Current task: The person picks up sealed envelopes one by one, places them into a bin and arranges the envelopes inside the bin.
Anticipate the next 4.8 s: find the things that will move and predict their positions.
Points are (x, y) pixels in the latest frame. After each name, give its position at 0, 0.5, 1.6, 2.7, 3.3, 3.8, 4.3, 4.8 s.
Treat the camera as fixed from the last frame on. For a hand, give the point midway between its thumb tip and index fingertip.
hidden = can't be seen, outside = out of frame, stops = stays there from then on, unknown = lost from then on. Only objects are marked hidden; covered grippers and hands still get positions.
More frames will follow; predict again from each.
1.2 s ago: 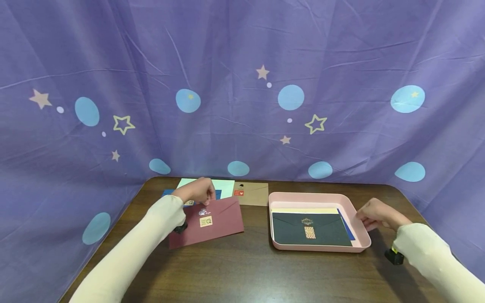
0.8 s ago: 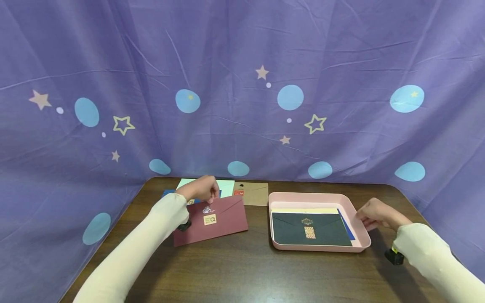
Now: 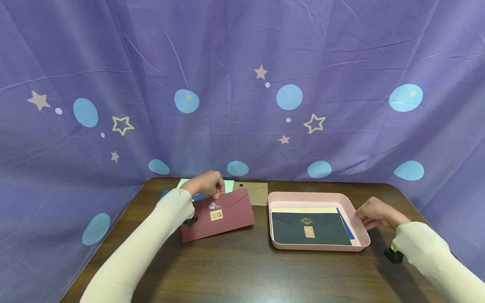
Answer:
maroon envelope: (217, 215) (226, 204) (252, 186) (288, 180) (303, 188) (310, 195) (310, 202) (310, 209)
left hand: (214, 196) (219, 187) (242, 169) (276, 164) (292, 171) (299, 178) (300, 184) (305, 191)

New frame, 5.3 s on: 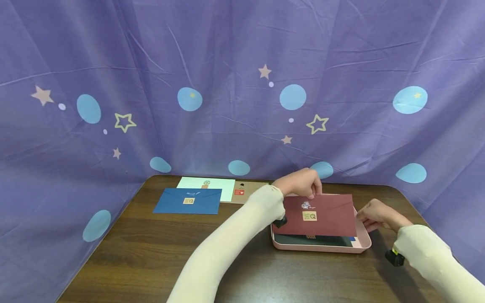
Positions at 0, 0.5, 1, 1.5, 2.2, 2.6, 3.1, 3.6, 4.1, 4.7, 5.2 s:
maroon envelope: (314, 215) (313, 218) (313, 219) (312, 221) (313, 225) (313, 228) stops
left hand: (311, 197) (310, 198) (308, 199) (307, 202) (307, 208) (306, 211) (306, 212) (305, 214) (305, 216) (305, 211) (287, 187)

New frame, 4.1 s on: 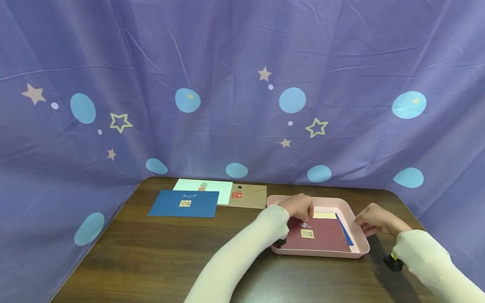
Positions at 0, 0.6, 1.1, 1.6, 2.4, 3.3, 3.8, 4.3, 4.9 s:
left hand: (303, 220) (303, 215) (285, 190) (254, 174) (206, 182) (182, 192) (181, 196) stops

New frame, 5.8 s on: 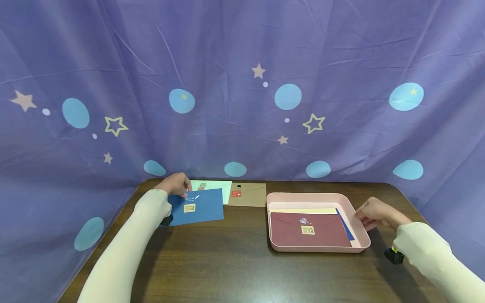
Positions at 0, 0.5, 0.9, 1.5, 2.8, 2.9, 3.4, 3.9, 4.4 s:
blue envelope with feather print: (189, 208) (197, 211) (204, 212) (207, 212) (217, 210) (218, 209) (230, 200) (243, 195) (261, 190)
left hand: (183, 194) (187, 194) (193, 194) (196, 195) (203, 192) (205, 190) (215, 184) (227, 179) (244, 176)

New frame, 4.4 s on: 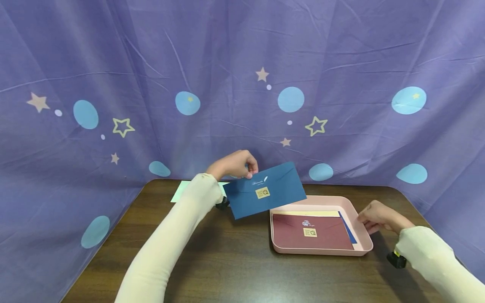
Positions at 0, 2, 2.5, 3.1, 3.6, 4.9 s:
blue envelope with feather print: (264, 191) (313, 204) (313, 212) (314, 216) (314, 221) (312, 226)
left hand: (247, 177) (293, 189) (295, 195) (299, 197) (299, 201) (296, 207)

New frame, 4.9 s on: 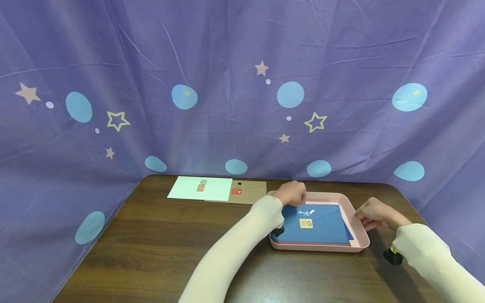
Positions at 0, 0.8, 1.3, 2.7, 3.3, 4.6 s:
left hand: (294, 204) (293, 209) (292, 209) (293, 207) (277, 181) (214, 173)

